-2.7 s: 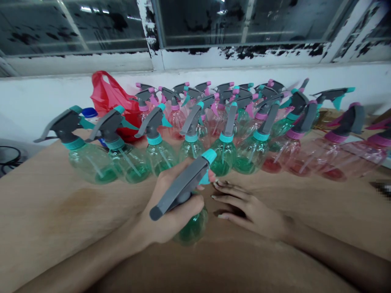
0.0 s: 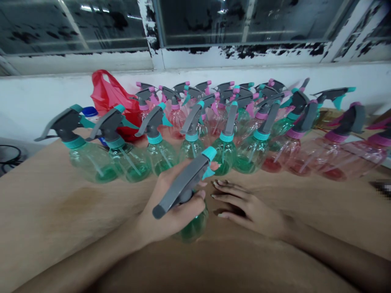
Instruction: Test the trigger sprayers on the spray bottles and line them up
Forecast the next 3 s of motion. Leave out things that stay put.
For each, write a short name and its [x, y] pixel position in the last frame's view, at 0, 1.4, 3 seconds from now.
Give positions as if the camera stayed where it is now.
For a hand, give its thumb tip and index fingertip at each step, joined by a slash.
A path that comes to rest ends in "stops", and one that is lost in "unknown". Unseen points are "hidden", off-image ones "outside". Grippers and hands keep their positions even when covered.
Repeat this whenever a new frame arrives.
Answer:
left hand: [202, 189]/[215, 167] [199, 192]/[217, 171] [200, 236]/[189, 183]

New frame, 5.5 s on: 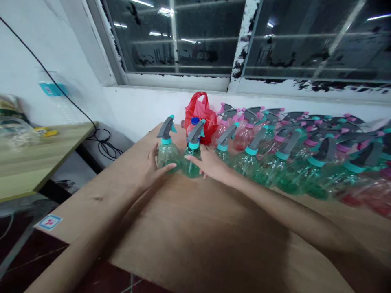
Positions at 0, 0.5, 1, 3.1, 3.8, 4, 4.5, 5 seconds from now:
green spray bottle with grey and teal trigger: [193, 155] [207, 184] [282, 221] [346, 198] [341, 196] [340, 197] [346, 196] [346, 196]
right hand: [186, 156]/[193, 146] [202, 191]/[206, 170] [257, 236]/[250, 193] [304, 228]/[289, 198] stops

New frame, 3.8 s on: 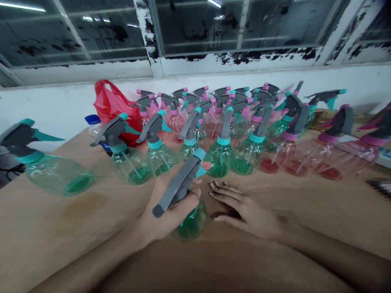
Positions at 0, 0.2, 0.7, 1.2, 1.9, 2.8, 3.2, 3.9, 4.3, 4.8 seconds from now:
left hand: [198, 190]/[209, 173] [196, 191]/[205, 179] [197, 189]/[205, 189] [197, 188]/[205, 190] [195, 187]/[202, 190] [198, 185]/[203, 190] [197, 186]/[201, 189] [194, 190]/[202, 184] [195, 185]/[199, 191] [195, 184]/[200, 190]

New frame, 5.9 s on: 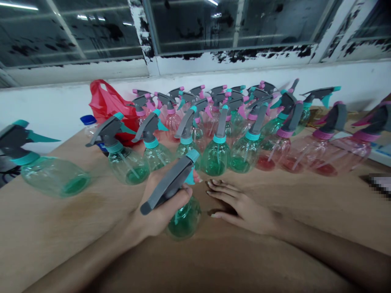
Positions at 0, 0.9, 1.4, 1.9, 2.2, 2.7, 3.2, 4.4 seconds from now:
green spray bottle with grey and teal trigger: [180, 203] [182, 203] [182, 203] [182, 203] [182, 203] [181, 204] [183, 203] [70, 229]
left hand: [188, 186]/[193, 184] [191, 184]/[200, 164] [190, 185]/[200, 168] [190, 184]/[200, 162] [191, 184]/[200, 168] [193, 185]/[198, 181] [194, 182]/[196, 189] [76, 212]/[75, 183]

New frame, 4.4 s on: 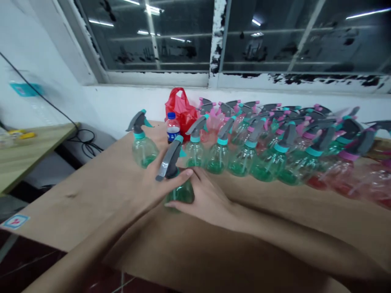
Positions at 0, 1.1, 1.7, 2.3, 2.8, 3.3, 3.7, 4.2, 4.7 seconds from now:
green spray bottle with grey and teal trigger: [177, 181] [167, 149] [168, 144] stops
green spray bottle with grey and teal trigger: [195, 147] [195, 147] [194, 148] [193, 149] [200, 179] [249, 193] [265, 189] [264, 186] [261, 187]
left hand: [189, 170]/[182, 152] [171, 214]/[170, 186] [189, 214]/[188, 185] [185, 226]/[189, 203] [206, 192]/[194, 159] [273, 180]/[278, 164] [281, 175]/[295, 159] [279, 174]/[291, 164] [273, 174]/[282, 172]
right hand: [170, 204]/[178, 170] [164, 158]/[174, 142] [191, 154]/[201, 140] [186, 156]/[200, 142] unknown

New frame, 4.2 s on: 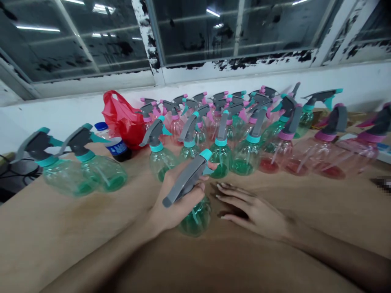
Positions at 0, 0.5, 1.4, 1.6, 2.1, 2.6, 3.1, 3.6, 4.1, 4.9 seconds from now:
left hand: [203, 185]/[217, 169] [201, 186]/[209, 180] [204, 181]/[211, 164] [204, 182]/[211, 167] [203, 182]/[211, 166] [204, 181]/[210, 171] [202, 184]/[206, 184] [203, 182]/[209, 167] [202, 182]/[209, 165] [203, 181]/[208, 170]
right hand: [227, 218]/[216, 197] [226, 219]/[218, 189] stops

